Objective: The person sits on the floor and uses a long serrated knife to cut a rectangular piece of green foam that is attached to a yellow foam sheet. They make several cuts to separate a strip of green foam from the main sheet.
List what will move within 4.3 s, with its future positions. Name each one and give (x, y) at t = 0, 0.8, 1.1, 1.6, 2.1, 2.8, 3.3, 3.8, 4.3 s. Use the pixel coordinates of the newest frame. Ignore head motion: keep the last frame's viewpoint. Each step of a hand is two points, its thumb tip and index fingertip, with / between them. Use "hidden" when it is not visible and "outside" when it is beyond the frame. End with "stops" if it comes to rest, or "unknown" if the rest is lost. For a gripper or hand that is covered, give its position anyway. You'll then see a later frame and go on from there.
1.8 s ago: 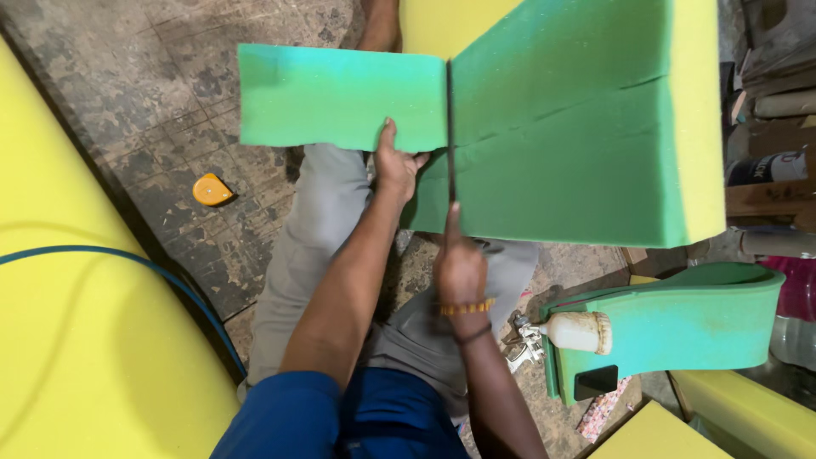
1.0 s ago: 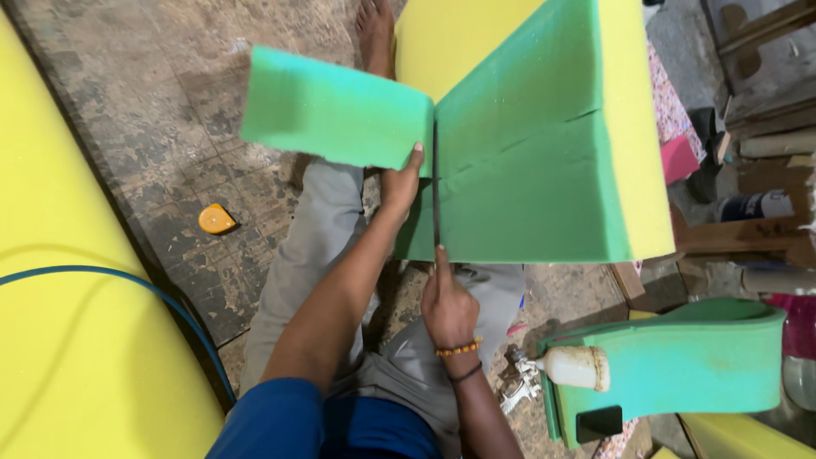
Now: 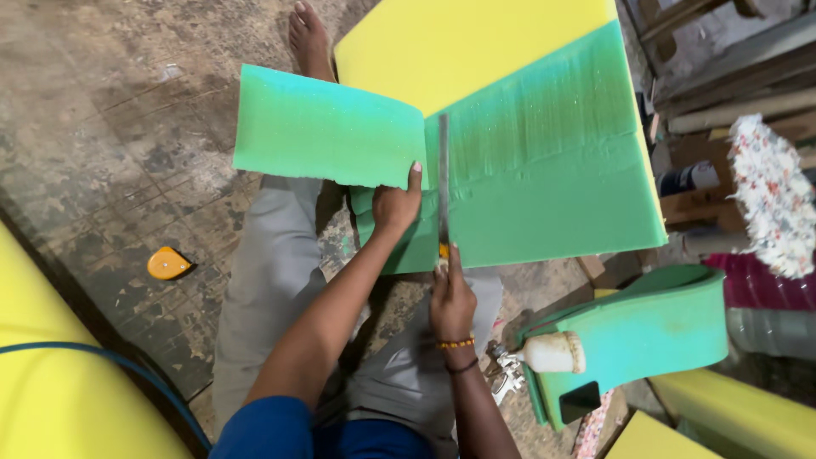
long serrated knife: (444, 210) (449, 186) (452, 190) (447, 205) (436, 204) (435, 197) (433, 201) (430, 199) (429, 186)
green foam strip: (329, 128) (339, 129) (348, 127) (350, 127) (333, 138) (322, 134) (318, 135) (316, 140) (312, 140)
yellow foam block with green layer: (510, 115) (559, 181) (561, 199) (579, 219) (570, 213) (566, 197) stops
left hand: (418, 166)/(401, 167) (421, 171)/(410, 164) (415, 166)/(402, 164) (413, 172)/(400, 164) (387, 164)/(379, 160) (383, 161)/(376, 160) (375, 163)/(371, 163) stops
right hand: (441, 271)/(455, 245) (438, 255)/(453, 225) (439, 263)/(456, 224) (434, 278)/(451, 239) (431, 279)/(443, 238) (432, 278)/(442, 238) (429, 279)/(440, 238) (426, 279)/(437, 236) (425, 264)/(436, 222)

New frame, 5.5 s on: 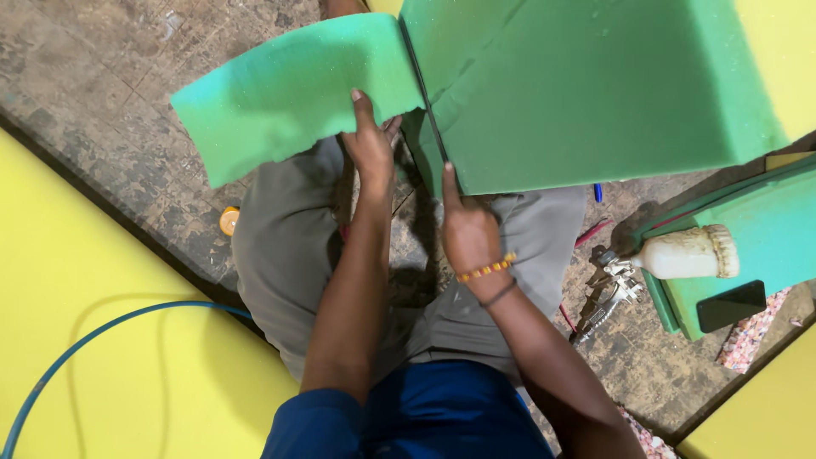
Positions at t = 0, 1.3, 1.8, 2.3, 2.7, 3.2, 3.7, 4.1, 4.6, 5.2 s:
long serrated knife: (433, 122) (427, 116) (427, 130) (425, 133) (423, 134) (412, 87) (416, 92) (413, 99) (412, 96) (423, 131)
left hand: (356, 95)/(360, 87) (384, 85)/(380, 81) (378, 90)/(377, 87) (367, 97)/(365, 90) (387, 82)/(367, 80) (386, 82)/(375, 83) (385, 86)/(377, 89) (375, 91)/(365, 90) (370, 89)/(357, 90) (370, 89)/(351, 86)
right hand: (453, 217)/(454, 164) (445, 204)/(446, 156) (448, 208)/(444, 161) (448, 215)/(442, 172) (445, 218)/(439, 174) (425, 167)/(428, 121) (434, 178)/(433, 132) (432, 183)/(431, 136) (430, 180)/(432, 135) (444, 209)/(440, 162)

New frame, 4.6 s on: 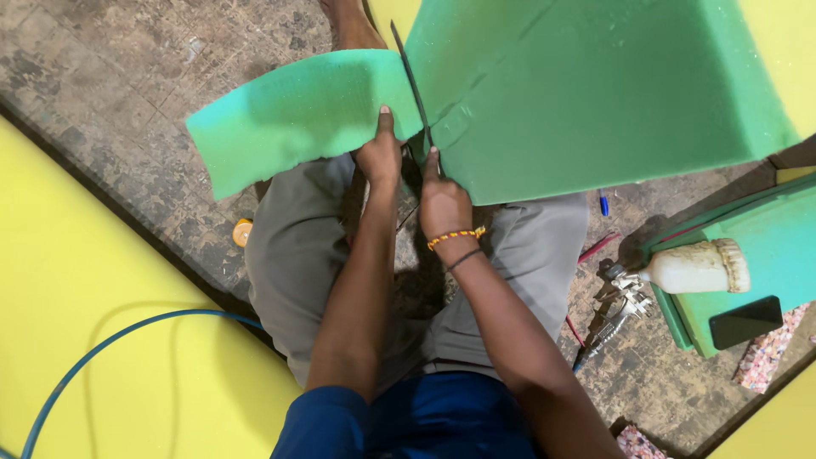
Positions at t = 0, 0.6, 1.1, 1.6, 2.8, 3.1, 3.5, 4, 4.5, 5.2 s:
long serrated knife: (423, 117) (433, 150) (432, 152) (430, 148) (429, 153) (424, 132) (433, 151) (431, 147) (433, 157) (440, 165)
left hand: (384, 110)/(371, 111) (383, 111)/(366, 107) (378, 115)/(367, 112) (376, 115)/(367, 111) (368, 117)/(362, 121) (366, 121)/(360, 121) (366, 120)/(360, 122) (366, 121)/(358, 124) (364, 127)/(356, 125) (373, 124)/(355, 124)
right hand: (439, 197)/(442, 154) (452, 225)/(448, 180) (449, 224)/(446, 181) (449, 222)/(446, 178) (443, 223)/(443, 185) (435, 203)/(438, 159) (443, 213)/(445, 178) (448, 218)/(449, 176) (448, 235)/(447, 191) (454, 235)/(452, 196)

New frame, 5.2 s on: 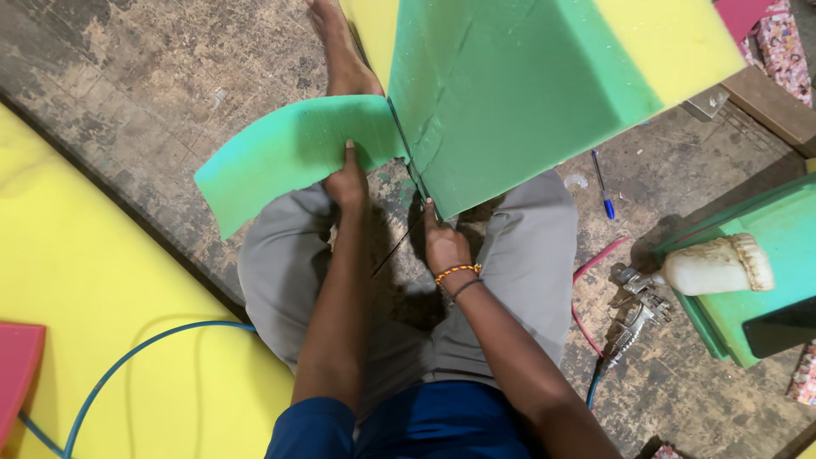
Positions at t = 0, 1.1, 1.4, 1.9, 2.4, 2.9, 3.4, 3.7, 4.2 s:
long serrated knife: (416, 172) (402, 164) (402, 147) (403, 152) (404, 155) (398, 148) (392, 139) (402, 162) (402, 163)
green foam strip: (298, 149) (293, 150) (299, 147) (294, 151) (290, 153) (287, 156) (285, 157) (282, 159) (281, 162)
left hand: (349, 144)/(335, 146) (371, 134)/(361, 139) (371, 137)/(360, 138) (367, 139)/(362, 140) (364, 138)/(360, 142) (360, 141)/(354, 142) (357, 142)/(352, 144) (355, 143)/(352, 150) (369, 145)/(370, 112)
right hand: (439, 237)/(432, 200) (434, 232)/(420, 193) (426, 211)/(420, 179) (416, 207)/(417, 177) (428, 215)/(420, 179) (424, 209)/(415, 173) (419, 204)/(411, 171) (431, 222)/(421, 192) (430, 221)/(416, 183)

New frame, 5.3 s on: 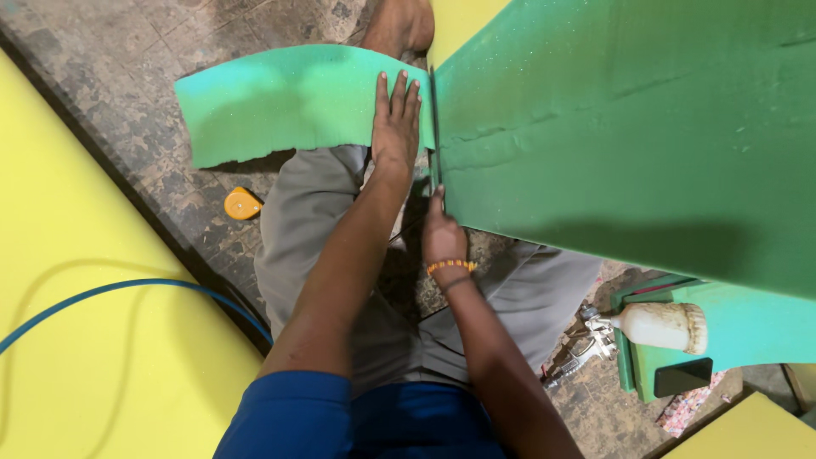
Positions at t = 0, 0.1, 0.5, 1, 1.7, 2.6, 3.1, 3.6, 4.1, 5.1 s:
long serrated knife: (437, 153) (437, 159) (436, 155) (436, 151) (430, 183) (427, 248) (413, 265) (417, 244) (428, 267) (803, 276)
green foam strip: (302, 99) (302, 98) (300, 95) (300, 96) (290, 92) (32, 93) outside stops
yellow foam block with green layer: (618, 108) (618, 108) (618, 108) (618, 108) (618, 108) (618, 108) (586, 27) (611, 3) outside outside
left hand: (406, 131)/(420, 94) (407, 131)/(421, 93) (404, 132)/(416, 94) (403, 133)/(414, 95) (387, 137)/(397, 103) (345, 49)/outside (494, 175)/(465, 118) (607, 242)/(582, 160) (612, 260)/(626, 170) (615, 265)/(633, 115)
right hand: (438, 218)/(445, 183) (437, 221)/(445, 185) (432, 212)/(443, 181) (439, 220)/(442, 182) (437, 249)/(438, 213) (445, 304)/(439, 295) (439, 316)/(437, 297) (436, 299)/(427, 295) (436, 304)/(433, 286) (725, 366)/(755, 333)

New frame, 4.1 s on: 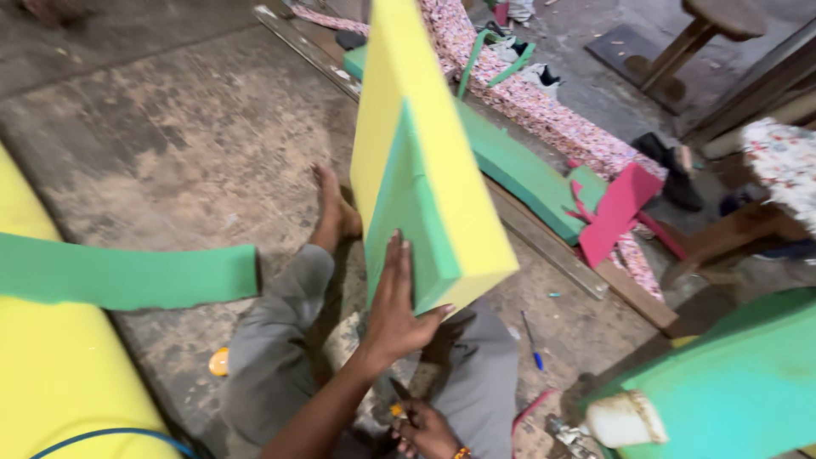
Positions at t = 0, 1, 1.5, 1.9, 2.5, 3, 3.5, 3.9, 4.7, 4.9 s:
long serrated knife: (385, 389) (612, 298) (469, 187) (437, 164) (418, 159) (430, 153) (454, 184) (441, 171) (442, 197) (442, 262)
yellow foam block with green layer: (414, 172) (491, 211) (486, 238) (458, 222) (476, 217) (498, 214) (510, 215) stops
small green foam sliver: hidden hidden hidden hidden (393, 83) (393, 83) (387, 72) (382, 60) (314, 96) (298, 104)
left hand: (447, 306)/(404, 242) (427, 297)/(382, 215) (373, 220)/(376, 185) (360, 79)/(409, 84) (360, 81)/(393, 78) (364, 80)/(408, 77) (389, 74)/(372, 86) (372, 62)/(363, 55) (372, 46)/(362, 34) (367, 36)/(356, 25)
right hand: (396, 424)/(395, 409) (608, 390)/(623, 358) (488, 242)/(482, 213) (453, 218)/(450, 197) (411, 204)/(419, 188) (422, 199)/(428, 184) (454, 244)/(451, 213) (444, 229)/(441, 206) (440, 253)/(436, 227) (457, 334)/(444, 291)

